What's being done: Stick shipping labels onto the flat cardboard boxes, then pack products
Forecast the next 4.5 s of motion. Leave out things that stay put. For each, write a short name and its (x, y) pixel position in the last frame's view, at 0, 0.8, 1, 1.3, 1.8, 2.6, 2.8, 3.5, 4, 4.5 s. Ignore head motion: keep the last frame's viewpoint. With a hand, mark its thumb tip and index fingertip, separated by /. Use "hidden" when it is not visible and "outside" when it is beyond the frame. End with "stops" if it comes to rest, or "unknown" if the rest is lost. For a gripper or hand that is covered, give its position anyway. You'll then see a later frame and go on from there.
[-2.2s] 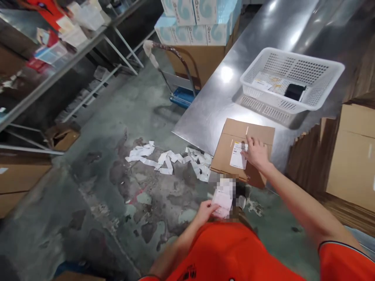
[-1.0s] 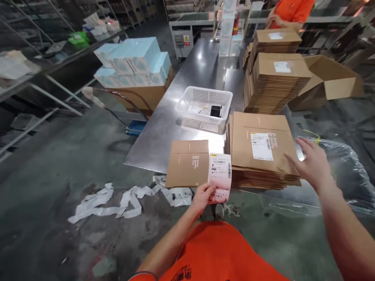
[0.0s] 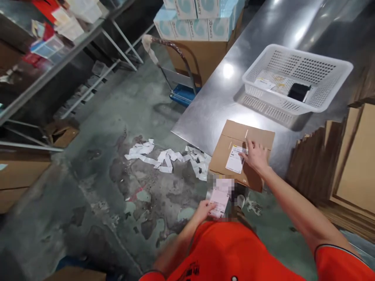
strip of shipping labels: (220, 198) (214, 174) (265, 182) (281, 210) (244, 199) (218, 170) (219, 169) (279, 214) (249, 202) (227, 197)
flat cardboard box: (242, 155) (254, 151) outside outside outside outside outside hidden hidden hidden
flat cardboard box: hidden hidden (242, 156) (242, 156) (242, 156) (242, 156) (242, 155) (367, 164) stops
left hand: (219, 200)/(216, 203) (221, 181)/(220, 179) (265, 196)/(259, 194) (284, 228)/(271, 227) (245, 189)/(237, 192) (214, 175)/(215, 175) (217, 176)/(218, 175) (284, 226)/(273, 224) (251, 205)/(244, 190) (226, 202)/(223, 204)
right hand: (238, 150)/(242, 140) (298, 186)/(308, 168) outside outside (245, 190)/(248, 193) (228, 172)/(229, 160) (255, 173)/(261, 165) outside (253, 195)/(256, 198) (238, 154)/(239, 149)

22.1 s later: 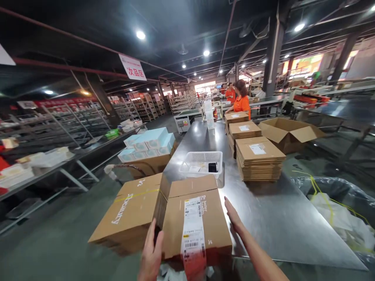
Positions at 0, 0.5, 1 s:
left hand: (160, 231)/(158, 222) (215, 201)/(212, 189) (216, 202)/(212, 189)
right hand: (227, 197)/(223, 192) (223, 216)/(221, 215) (225, 215)/(225, 216)

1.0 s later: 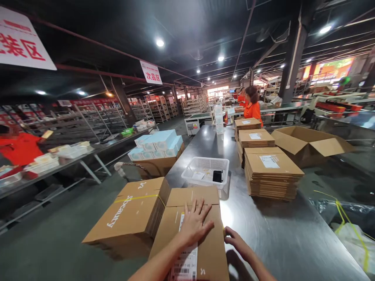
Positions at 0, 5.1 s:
strip of shipping labels: (185, 258) (184, 244)
right hand: (224, 237)/(224, 238) (193, 209)/(192, 211)

